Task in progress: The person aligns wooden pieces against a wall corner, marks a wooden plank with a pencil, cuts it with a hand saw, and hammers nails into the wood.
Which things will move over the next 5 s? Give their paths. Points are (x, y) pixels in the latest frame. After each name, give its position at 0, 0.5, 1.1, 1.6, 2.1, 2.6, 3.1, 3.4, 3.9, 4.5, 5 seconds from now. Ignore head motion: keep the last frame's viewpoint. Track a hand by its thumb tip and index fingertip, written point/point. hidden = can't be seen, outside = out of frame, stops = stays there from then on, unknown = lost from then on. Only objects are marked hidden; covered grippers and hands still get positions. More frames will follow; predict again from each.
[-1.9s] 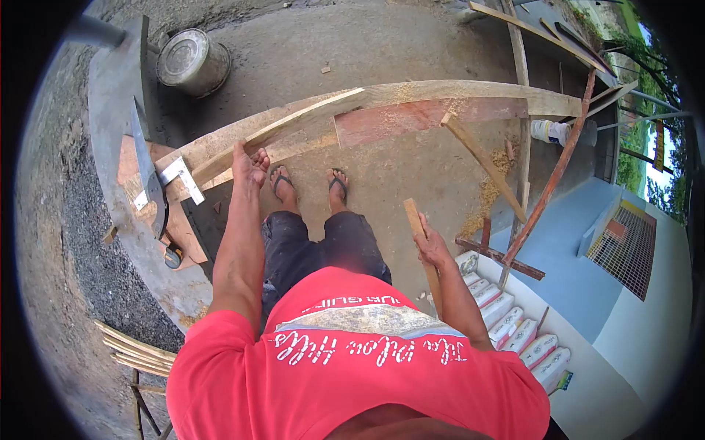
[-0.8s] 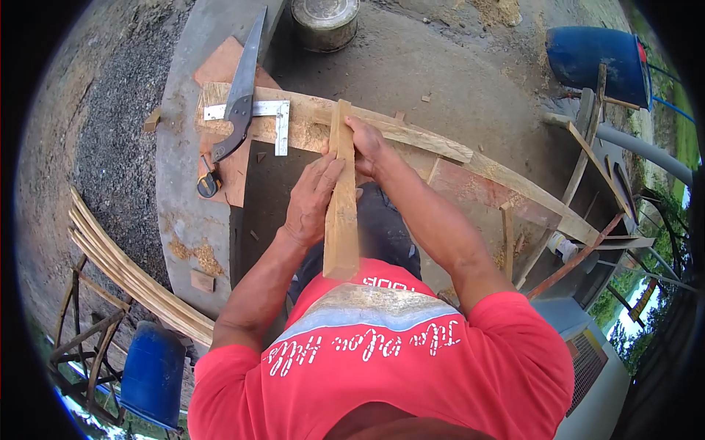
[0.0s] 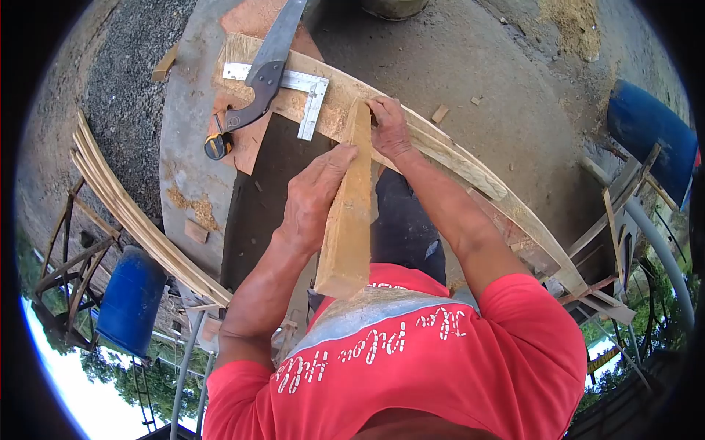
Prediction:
short brown wooden batten: (351, 198) (351, 189) (354, 187) (349, 187) (347, 187) (338, 183) (350, 170) (344, 169) (325, 162) (327, 169) (327, 169)
left hand: (355, 186)/(350, 149) (350, 178)/(339, 143) (355, 173)/(341, 139) (362, 172)/(349, 137) (358, 171)/(348, 140) (365, 173)/(355, 143) (373, 170)/(362, 142) (366, 169)/(354, 141) (348, 162)/(338, 132) (355, 169)/(342, 136) (352, 170)/(340, 134)
right hand: (362, 125)/(369, 103) (368, 120)/(367, 98) (369, 119)/(367, 98) (363, 121)/(368, 99) (363, 120)/(369, 99) (390, 109)/(396, 83) unknown

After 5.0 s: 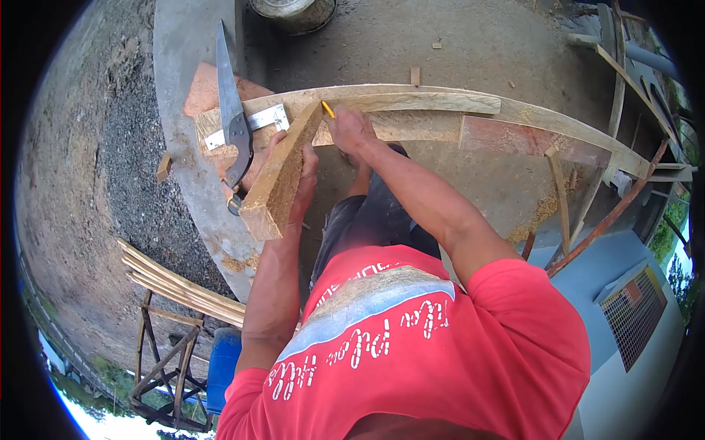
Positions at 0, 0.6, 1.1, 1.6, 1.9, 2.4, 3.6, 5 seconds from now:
short brown wooden batten: (284, 165) (258, 204) (233, 268) (248, 238) (243, 239) stops
hand saw with dark handle: (233, 117) (233, 117) (233, 117) (233, 117) (233, 117) (236, 128) (290, 132) (326, 160)
yellow pencil: (329, 110) (397, 146) (395, 150) (372, 140) (275, 169) hidden hidden hidden
left hand: (298, 153)/(282, 135) (268, 198)/(250, 187) (228, 273)/(225, 272) (234, 231)/(228, 232) (234, 235)/(222, 235) (243, 175)/(219, 160) (312, 214)/(295, 199) (334, 235)/(320, 219)
right hand: (334, 122)/(339, 119) (410, 154)/(411, 155) (408, 162)/(403, 160) (381, 154)/(379, 147) (291, 192)/(268, 173) unknown

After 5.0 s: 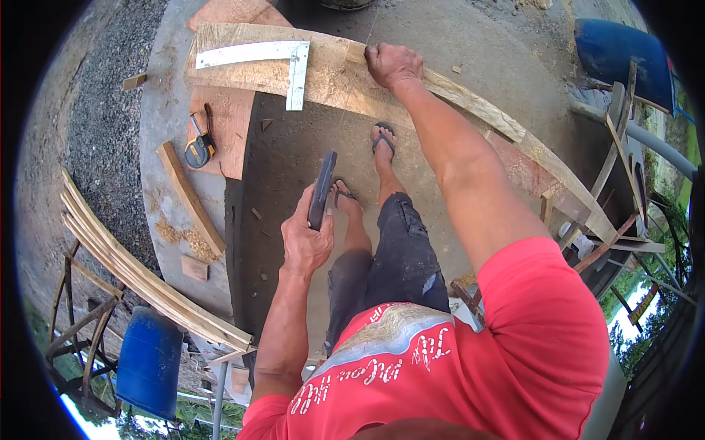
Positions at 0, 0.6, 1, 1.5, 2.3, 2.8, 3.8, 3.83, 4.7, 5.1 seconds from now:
hand saw with dark handle: (342, 119) (359, 67) (349, 99) (361, 67) (367, 45) (368, 44) (362, 59) (369, 41) (333, 144) (343, 123)
left hand: (327, 214)/(314, 187) (342, 156)/(333, 132) (331, 190)/(321, 164) (344, 161)/(331, 137) (349, 124)/(342, 99) (349, 119)/(342, 94) (341, 142)/(334, 120) (348, 124)/(340, 103) (321, 228)/(309, 200) (327, 217)/(318, 189)
right hand: (373, 48)/(382, 57) (373, 48)/(380, 57) (371, 48)/(380, 57) (364, 71)/(382, 55) (371, 72)/(385, 56) stops

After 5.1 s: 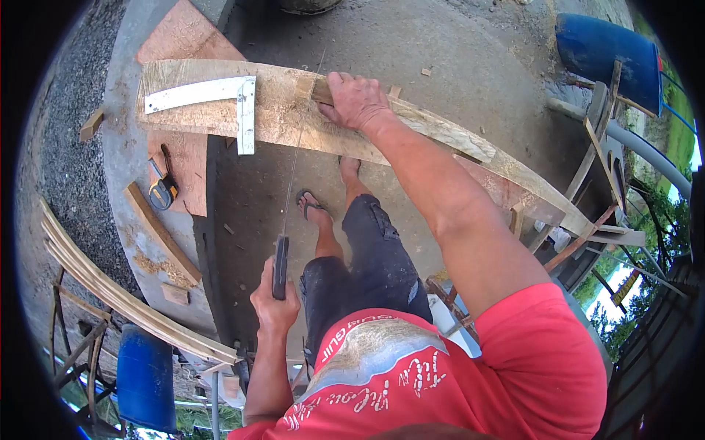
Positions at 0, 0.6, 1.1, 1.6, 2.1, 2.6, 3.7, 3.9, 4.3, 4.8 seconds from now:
hand saw with dark handle: (293, 176) (286, 202) (284, 208) (329, 51) (328, 49) (325, 53) (323, 61) (282, 182) (298, 125) (295, 133)
left hand: (286, 271)/(275, 245) (280, 291)/(268, 266) (279, 297)/(267, 270) (307, 130)/(296, 107) (300, 135)/(294, 115) (296, 145)/(291, 124) (296, 142)/(290, 118) (268, 274)/(257, 245) (279, 219)/(273, 190) (278, 223)/(269, 193)
right hand: (323, 107)/(339, 84) (324, 105)/(338, 84) (324, 105)/(338, 84) (326, 94)/(343, 75) stops

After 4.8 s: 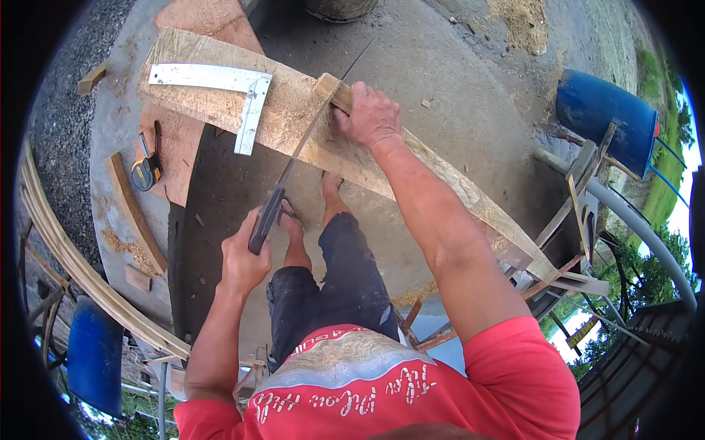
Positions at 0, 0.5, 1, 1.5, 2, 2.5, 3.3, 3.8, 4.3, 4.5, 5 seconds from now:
long pale wooden plank: (424, 155) (423, 156) (425, 158) (422, 156) (409, 151) (393, 145) (430, 185) (414, 220) (293, 316) (255, 332) (234, 385)
short brown wooden batten: (133, 214) (133, 214) (133, 214) (133, 214) (133, 214) (133, 214) (286, 347) (366, 368) (368, 361) (379, 365) (357, 374)
hand saw with dark handle: (301, 145) (301, 144) (299, 144) (299, 105) (161, 94) (199, 78) (199, 78) (199, 78) (199, 78) hidden hidden
left hand: (266, 234)/(263, 201) (264, 231)/(263, 201) (266, 226)/(263, 198) (274, 186)/(260, 157) (175, 172)/(152, 157) (140, 218)/(119, 220) (308, 366)/(312, 369) (372, 378)/(376, 379) (369, 372)/(374, 370) (376, 373)/(385, 372) (347, 386)/(361, 381)
right hand: (339, 111)/(359, 94) (339, 111)/(358, 94) (338, 111)/(359, 94) (338, 112)/(360, 97) (336, 110)/(359, 96) (333, 108)/(358, 95) (350, 131)/(371, 97) (334, 212)/(344, 185) (279, 324)/(279, 308) (259, 338)/(254, 324) (246, 388)/(239, 382)

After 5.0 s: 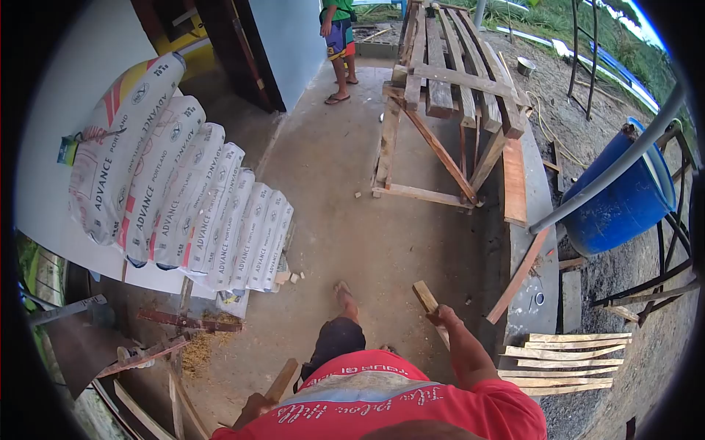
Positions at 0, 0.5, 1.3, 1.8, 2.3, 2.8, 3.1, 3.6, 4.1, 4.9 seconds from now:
long pale wooden plank: (446, 334) (389, 226) (324, 102) (284, 72) (225, 74) (205, 85) (179, 91) (160, 119) (142, 133) (106, 175)
short brown wooden batten: (269, 398) (258, 253) (254, 131) (224, 109) (209, 102) (187, 99) (173, 115) (116, 179) (111, 209) (102, 194)
left hand: (277, 402)/(261, 402) (263, 256)/(250, 260) (254, 127)/(248, 138) (227, 105)/(224, 115) (214, 96)/(212, 102) (193, 90)/(194, 97) (180, 105)/(181, 111) (124, 170)/(123, 174) (117, 198)/(116, 203) (114, 174)/(114, 179)
right hand: (426, 318)/(435, 316) (368, 210)/(380, 213) (308, 101)/(314, 104) (271, 76)/(278, 76) (212, 85)/(216, 84) (202, 88)/(206, 90) (176, 97)/(179, 99) (157, 127)/(160, 125) (142, 139)/(144, 139) (102, 178)/(102, 183)

